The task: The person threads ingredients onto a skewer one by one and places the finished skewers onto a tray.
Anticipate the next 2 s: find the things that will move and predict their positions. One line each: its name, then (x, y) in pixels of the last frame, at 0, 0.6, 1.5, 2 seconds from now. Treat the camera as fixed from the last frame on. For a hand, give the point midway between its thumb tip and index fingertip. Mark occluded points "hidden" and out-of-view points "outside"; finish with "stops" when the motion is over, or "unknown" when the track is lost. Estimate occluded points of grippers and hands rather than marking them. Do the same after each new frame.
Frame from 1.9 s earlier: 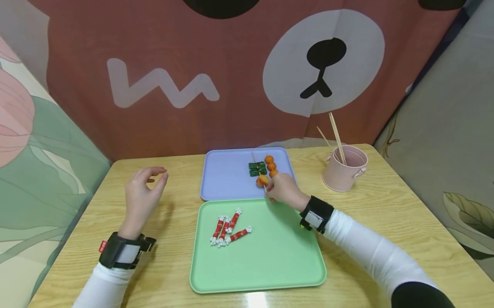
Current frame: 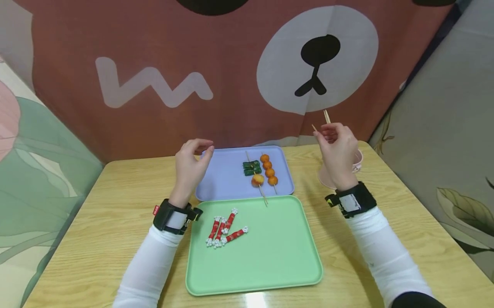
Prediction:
bamboo skewer: (316, 130) (325, 142) (329, 141) (336, 133)
left hand: (214, 145) (226, 146) (228, 144) (236, 136)
right hand: (322, 130) (318, 128) (323, 125) (340, 112)

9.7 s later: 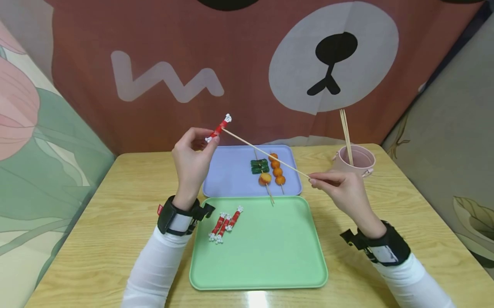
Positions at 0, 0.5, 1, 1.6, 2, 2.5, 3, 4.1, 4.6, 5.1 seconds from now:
bamboo skewer: (267, 154) (267, 154) (267, 155) (268, 155) (265, 156) (263, 155) (259, 152) (254, 146) stops
red candy with white ends: (219, 128) (218, 126) (219, 128) (220, 129) (224, 130) (232, 134) (247, 142) (260, 151) (261, 152) (274, 162)
left hand: (216, 135) (216, 133) (217, 133) (219, 135) (222, 136) (231, 140) (246, 149) (256, 156) (259, 159) (272, 169)
right hand: (314, 180) (314, 181) (314, 181) (315, 182) (311, 183) (308, 183) (301, 183) (292, 180) (291, 180) (288, 177)

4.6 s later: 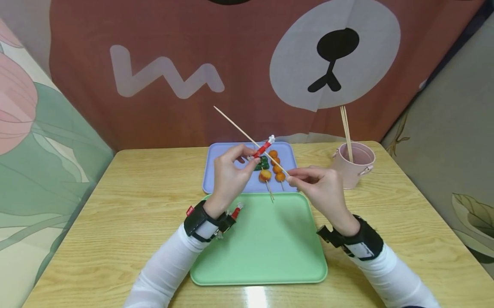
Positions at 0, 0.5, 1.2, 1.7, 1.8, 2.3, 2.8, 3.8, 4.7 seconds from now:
bamboo skewer: (252, 141) (254, 139) (259, 135) (280, 141) (283, 142) (297, 146) (300, 146) (299, 147) (270, 149)
red candy with white ends: (262, 149) (275, 159) (284, 158) (303, 162) (306, 163) (318, 167) (320, 167) (319, 167) (296, 167)
red candy with white ends: (235, 213) (235, 213) (235, 213) (235, 213) (235, 213) (235, 213) (236, 212) (241, 194) (219, 146)
left hand: (259, 157) (272, 166) (264, 169) (243, 201) (240, 207) (234, 225) (234, 216) (237, 197) (217, 150)
right hand: (291, 177) (289, 174) (299, 171) (317, 174) (321, 176) (332, 180) (335, 181) (334, 180) (314, 178)

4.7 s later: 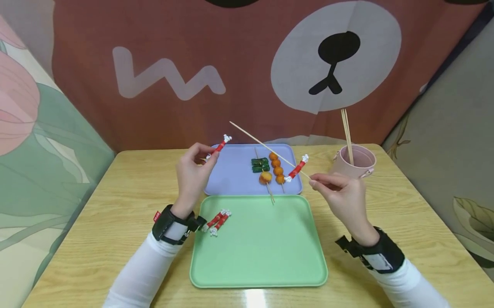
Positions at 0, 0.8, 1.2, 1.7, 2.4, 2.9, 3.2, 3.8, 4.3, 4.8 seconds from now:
bamboo skewer: (271, 151) (258, 156) (259, 156) (259, 157) (259, 157) stops
red candy with white ends: (296, 169) (288, 174) (289, 174) (288, 175) (288, 176) (287, 177) (285, 177) (284, 179) stops
red candy with white ends: (219, 148) (211, 129) (213, 129) (215, 130) (220, 132) (226, 134) (240, 140) (256, 153) (265, 159) (268, 163)
left hand: (218, 151) (208, 132) (210, 132) (213, 134) (219, 138) (225, 141) (238, 148) (254, 160) (263, 167) (266, 170)
right hand: (314, 181) (306, 184) (305, 184) (305, 185) (305, 186) (304, 188) (303, 189) (300, 190) stops

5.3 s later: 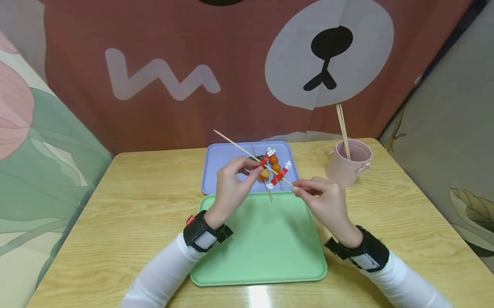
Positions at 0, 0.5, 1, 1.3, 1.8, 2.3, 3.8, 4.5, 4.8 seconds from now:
bamboo skewer: (255, 159) (276, 154) (292, 156) (296, 156) (295, 156) (294, 155) (266, 147) (261, 150) (261, 151)
red candy with white ends: (279, 175) (300, 172) (314, 175) (317, 174) (315, 174) (315, 172) (292, 168) (290, 171) (289, 171)
red candy with white ends: (264, 160) (284, 159) (299, 160) (302, 159) (301, 160) (300, 158) (276, 153) (273, 157) (273, 157)
red candy with white ends: (214, 217) (214, 217) (214, 217) (214, 217) (213, 215) (218, 192) (213, 125) (217, 121) (217, 120)
left hand: (262, 167) (234, 184) (214, 212) (210, 222) (208, 221) (215, 197) (209, 130) (214, 124) (215, 124)
right hand: (296, 187) (317, 183) (331, 186) (334, 185) (332, 185) (331, 183) (309, 179) stops

